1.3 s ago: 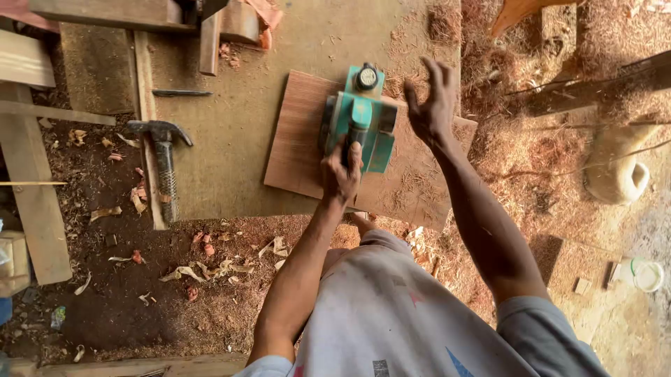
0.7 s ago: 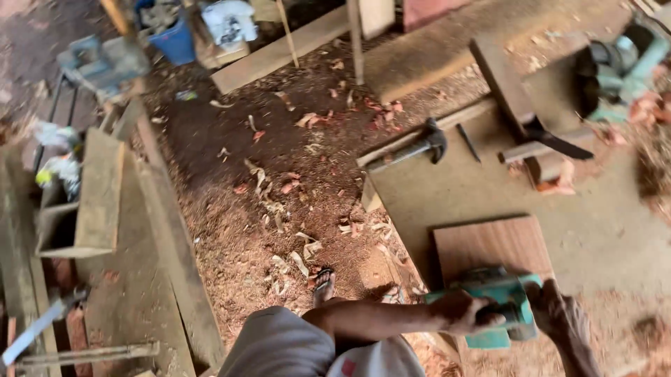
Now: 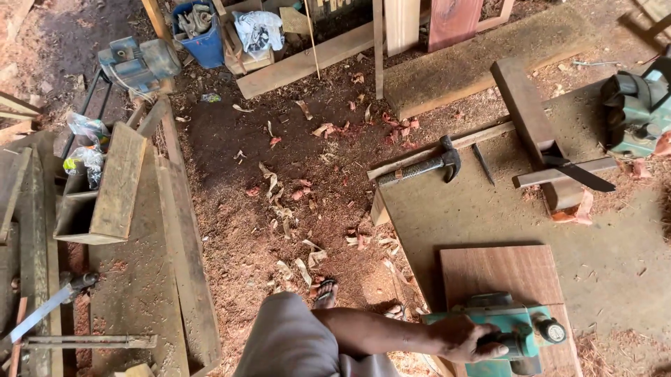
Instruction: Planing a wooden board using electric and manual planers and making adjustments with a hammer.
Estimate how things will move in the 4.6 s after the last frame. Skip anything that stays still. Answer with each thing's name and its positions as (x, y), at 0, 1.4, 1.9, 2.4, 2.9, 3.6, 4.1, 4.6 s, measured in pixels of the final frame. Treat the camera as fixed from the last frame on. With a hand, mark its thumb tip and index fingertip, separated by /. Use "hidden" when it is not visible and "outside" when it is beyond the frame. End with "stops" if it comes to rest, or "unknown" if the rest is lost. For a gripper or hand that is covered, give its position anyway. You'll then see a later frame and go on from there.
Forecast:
teal electric planer: (503, 335) (590, 337) (532, 334) (506, 334) (611, 334) (574, 337) (552, 337) (468, 333)
reddish wooden board: (505, 306) (493, 337) (489, 335) (494, 339) (493, 337) (498, 338) (488, 336) (489, 338)
left hand: (501, 352)/(498, 337) (573, 336)/(559, 338) (508, 337)/(502, 339) (480, 338)/(480, 331) (602, 334)/(595, 332) (555, 337)/(545, 339) (532, 338)/(527, 337) (440, 342)/(443, 326)
right hand: (563, 317)/(572, 311) outside outside outside outside outside outside outside

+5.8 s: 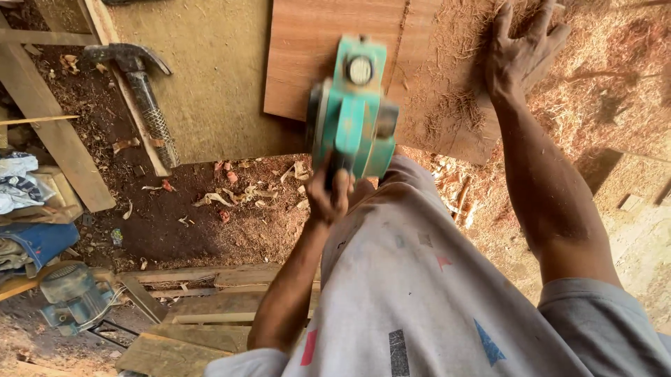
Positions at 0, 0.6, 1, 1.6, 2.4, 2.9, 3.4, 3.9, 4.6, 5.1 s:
teal electric planer: (351, 117) (370, 52) (361, 90) (375, 52) (364, 129) (374, 85) (395, 3) (389, 17) (363, 163) outside
reddish wooden board: (398, 65) (402, 73) (400, 70) (397, 58) (375, 60) (374, 57) (364, 72) (364, 70) (364, 48) (358, 46)
left hand: (342, 171)/(348, 166) (360, 88)/(368, 81) (350, 135)/(358, 139) (363, 94)/(369, 86) (361, 173)/(357, 166) (370, 127)/(371, 117) (362, 44)/(373, 44) outside outside outside
right hand: (510, 5)/outside (507, 6)/outside (506, 6)/outside (501, 8)/outside (482, 19)/outside (483, 13)/outside (398, 50)/(423, 8) (369, 34)/(380, 38) (361, 206)/(350, 190) (396, 32)/(376, 52)

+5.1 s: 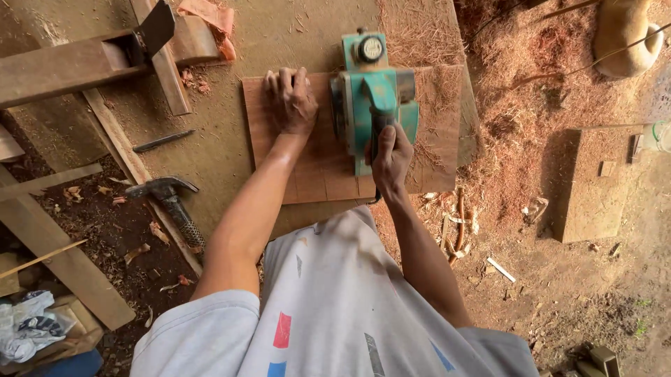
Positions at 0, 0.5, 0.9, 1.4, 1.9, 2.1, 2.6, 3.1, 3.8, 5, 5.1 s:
teal electric planer: (374, 107) (382, 163) (383, 212) (376, 115) (378, 158) (377, 181) (376, 67) (382, 221) (376, 106) (372, 94) (375, 115)
right hand: (389, 128)/(374, 140) (395, 202)/(377, 178) (395, 257)/(378, 246) (389, 148)/(375, 130) (392, 199)/(379, 178) (389, 225)/(372, 211) (389, 90)/(372, 81) (391, 270)/(377, 264) (389, 136)/(373, 120) (385, 108)/(371, 96) (390, 144)/(371, 129)

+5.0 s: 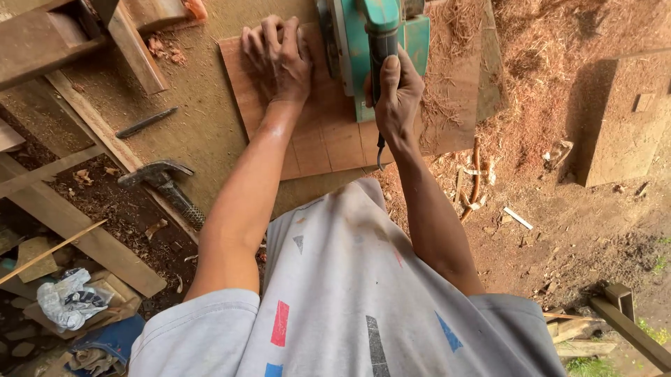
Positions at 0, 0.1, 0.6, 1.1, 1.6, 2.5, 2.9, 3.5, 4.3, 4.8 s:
teal electric planer: (375, 44) (380, 71) (391, 173) (375, 37) (389, 137) (372, 47) (379, 77) (384, 148) (382, 124) (372, 26)
left hand: (298, 24)/(295, 21) (300, 28)/(298, 20) (300, 26)/(299, 23) (299, 23)/(295, 17) (299, 31)/(292, 29) (296, 23)/(295, 17) (294, 32)/(295, 47) (299, 23)/(296, 17) stops
right hand: (392, 61)/(374, 47) (400, 106)/(377, 88) (406, 221)/(388, 212) (394, 67)/(371, 70) (407, 186)/(385, 173) (393, 79)/(371, 57) (399, 115)/(379, 93) (401, 196)/(384, 189) (401, 172)/(380, 160) (394, 66)/(371, 56)

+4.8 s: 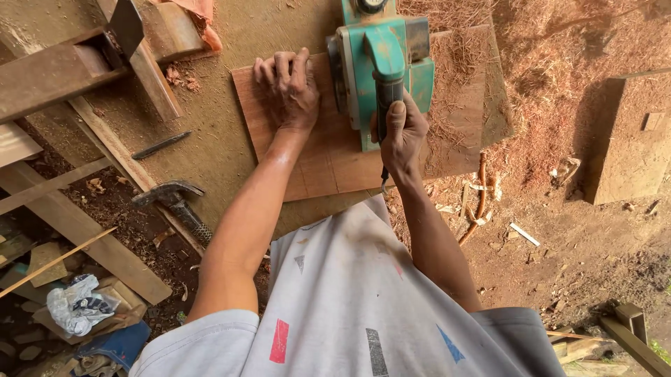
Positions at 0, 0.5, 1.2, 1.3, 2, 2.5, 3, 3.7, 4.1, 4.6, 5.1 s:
teal electric planer: (381, 68) (389, 158) (387, 106) (390, 128) (390, 116) (378, 115) (361, 131) (431, 185) (435, 188) (439, 46) (433, 168)
left hand: (305, 59)/(307, 50) (306, 60)/(309, 49) (298, 69)/(304, 78) unknown
right hand: (401, 107)/(379, 93) (408, 206)/(386, 186) (404, 124)/(383, 121) (410, 163)/(388, 148) (412, 156)/(389, 134) (400, 156)/(379, 145) (380, 173)/(363, 162) (453, 231)/(429, 206) (453, 233)/(430, 212) (460, 78)/(431, 71) (451, 213)/(430, 197)

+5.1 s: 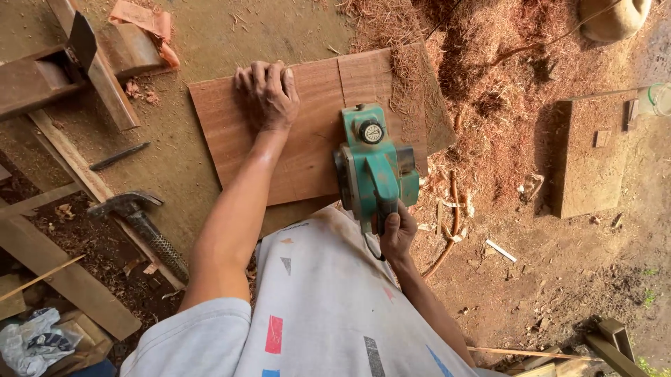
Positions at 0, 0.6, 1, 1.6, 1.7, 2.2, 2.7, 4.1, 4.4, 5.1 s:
teal electric planer: (375, 173) (364, 88) (380, 196) (361, 67) (360, 71) (383, 207) (368, 114) (361, 82) (381, 178) (360, 86)
left hand: (285, 70)/(281, 72) (285, 71)/(283, 67) (285, 70)/(283, 68) (284, 68)/(282, 63) (285, 69)/(282, 63) (285, 68)/(283, 68) (283, 68)/(281, 62) (284, 68)/(285, 66) (278, 79)/(279, 89) (281, 69)/(281, 64)
right hand: (393, 214)/(376, 202) (382, 116)/(362, 99) (399, 241)/(380, 232) (380, 94)/(361, 79) (380, 89)/(360, 80) (400, 252)/(384, 245) (387, 151)/(371, 134) (373, 86)/(356, 78) (401, 221)/(382, 207) (379, 116)/(364, 125)

